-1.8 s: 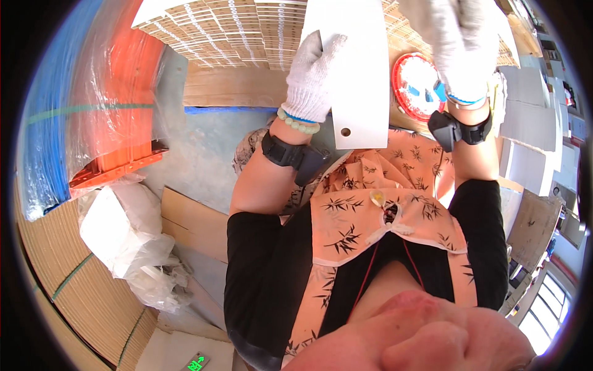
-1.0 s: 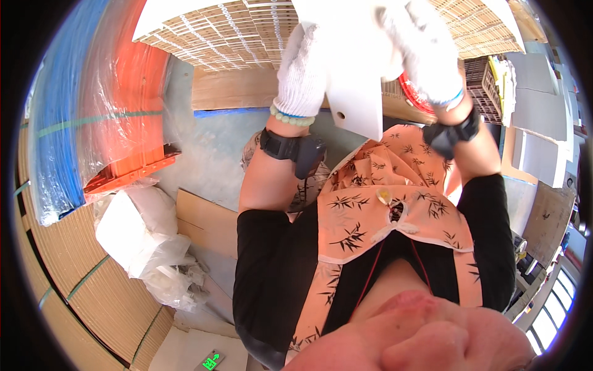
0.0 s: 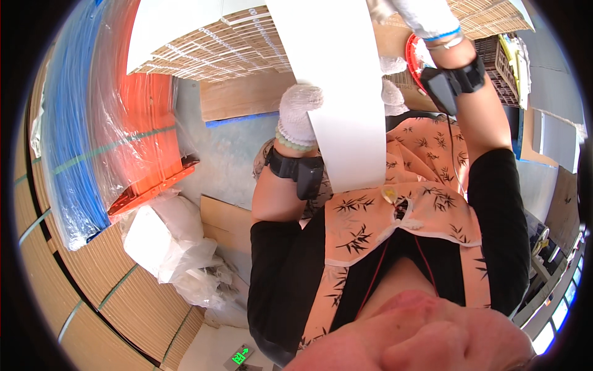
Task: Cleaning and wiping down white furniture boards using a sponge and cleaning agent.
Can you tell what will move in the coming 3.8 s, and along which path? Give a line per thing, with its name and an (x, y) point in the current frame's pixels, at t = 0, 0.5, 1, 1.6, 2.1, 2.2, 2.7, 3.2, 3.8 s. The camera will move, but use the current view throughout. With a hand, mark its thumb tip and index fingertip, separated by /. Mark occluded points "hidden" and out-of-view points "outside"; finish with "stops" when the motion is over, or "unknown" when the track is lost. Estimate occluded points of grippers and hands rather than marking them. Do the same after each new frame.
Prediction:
white furniture board: (338, 79) (346, 72) (350, 74) (358, 73) (355, 74) (354, 95) (327, 75) (326, 68) (369, 82)
off-white wiping cloth: (380, 9) hidden hidden hidden (387, 22) (315, 34) (259, 17) (206, 10) (206, 10)
left hand: (314, 93)/(385, 61) (352, 88)/(371, 60) (357, 96)/(374, 64) (367, 95)/(380, 69) (359, 90)/(382, 79) (349, 94)/(365, 75) (316, 90)/(360, 63) (334, 99)/(353, 55) (376, 114)/(393, 81)
right hand: outside (349, 21)/outside (359, 26)/(342, 4) (366, 35)/(351, 16) (405, 45)/(387, 18) (345, 51)/(328, 38) outside (334, 27)/outside (370, 36)/(363, 7)

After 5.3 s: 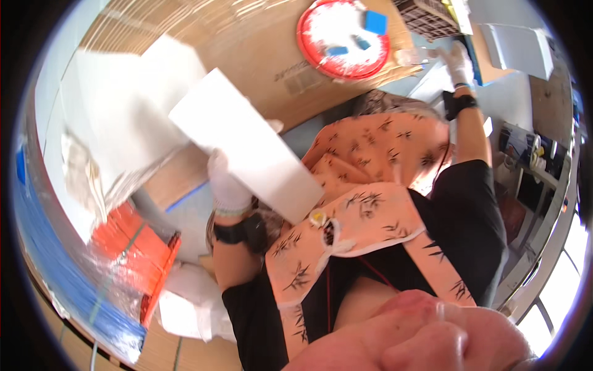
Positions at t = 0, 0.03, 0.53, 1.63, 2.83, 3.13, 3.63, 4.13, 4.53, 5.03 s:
white furniture board: (245, 144) (245, 145) (272, 132) (300, 117) (316, 113) (311, 117) (297, 119) (283, 129) (277, 129) (254, 133)
clear plastic bottle: (412, 58) (412, 58) (405, 55) (342, 64) (321, 68) (321, 66) (387, 33) (416, 53) (403, 54) hidden
left hand: (235, 139)/(252, 108) (227, 141)/(247, 107) (239, 117)/(259, 91) (264, 92)/(307, 86) (271, 88)/(315, 80) (277, 88)/(312, 80) (241, 98)/(308, 86) (237, 104)/(306, 97) (232, 106)/(300, 102) (202, 130)/(254, 91)
right hand: (437, 49)/(450, 46) (430, 52)/(445, 48) (398, 60)/(413, 50) (368, 68)/(329, 33) (354, 67)/(306, 37) (341, 70)/(306, 35) (398, 32)/(401, 4) (417, 52)/(423, 45) (409, 58)/(417, 50) outside

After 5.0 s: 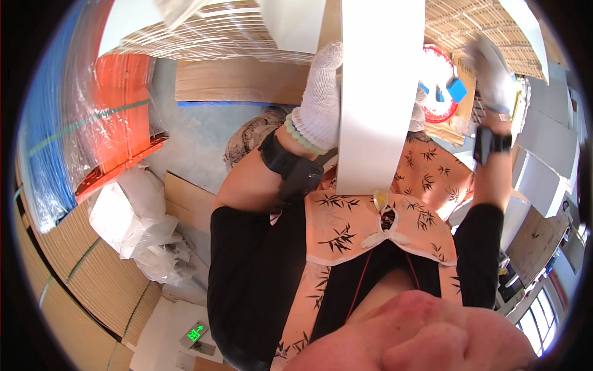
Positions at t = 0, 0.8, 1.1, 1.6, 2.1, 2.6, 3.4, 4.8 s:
white furniture board: (378, 83) (283, 52) (318, 59) (376, 86) (381, 64) (351, 61) (315, 45) (290, 28)
off-white wiping cloth: (181, 11) hidden hidden outside (426, 11) (352, 140) hidden hidden
small blue sanding block: (440, 94) (440, 94) (440, 94) (440, 94) (440, 94) (440, 94) hidden (455, 94)
left hand: (347, 39)/(402, 57) (196, 37)/outside (235, 25)/outside (334, 19)/(403, 37) (381, 32)/(404, 30) outside outside (251, 3)/(334, 9)
right hand: (484, 59)/(483, 48) outside outside (388, 27)/outside outside (365, 137)/(362, 133) outside (455, 99)/(461, 93)

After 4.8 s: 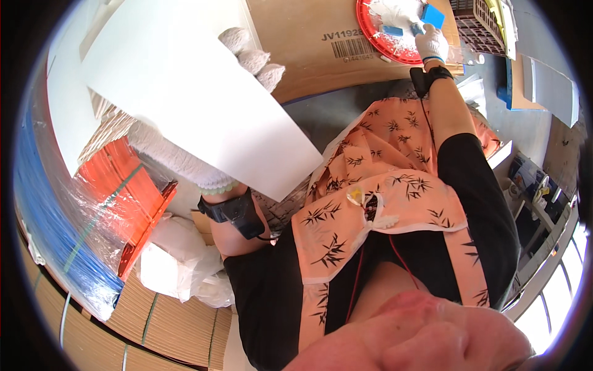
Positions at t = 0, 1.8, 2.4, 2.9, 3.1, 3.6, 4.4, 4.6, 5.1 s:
white furniture board: (190, 97) (201, 107) (206, 105) (205, 113) (209, 104) (327, 92) (348, 102) stops
small blue sanding block: (417, 29) (421, 25) (423, 28) (420, 29) (428, 30) outside (445, 7) (442, 12) (433, 15)
left hand: (146, 103)/(216, 47) (163, 119)/(221, 76) (174, 105)/(232, 68) (173, 104)/(230, 68) (179, 91)/(241, 55) (261, 73)/(356, 72) (327, 88)/(376, 90) (343, 91)/(372, 89) (342, 94)/(372, 100)
right hand: (420, 33)/(423, 24) (419, 26)/(424, 22) (424, 30)/(425, 25) (420, 30)/(423, 24) (430, 29)/(432, 29) outside (463, 1)/outside (455, 10)/outside (448, 15)/outside

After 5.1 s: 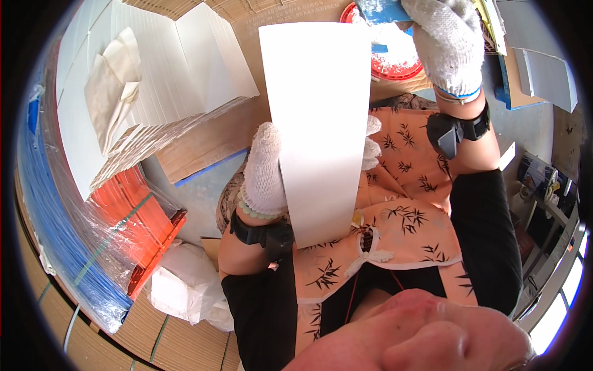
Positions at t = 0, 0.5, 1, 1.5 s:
small blue sanding block: (382, 10) (379, 13) (376, 15) (371, 0)
left hand: (308, 119)/(353, 120) (273, 112)/(347, 107) (302, 114)/(347, 111) (329, 126)/(361, 116)
right hand: (410, 8)/outside (403, 6)/outside (404, 9)/outside outside

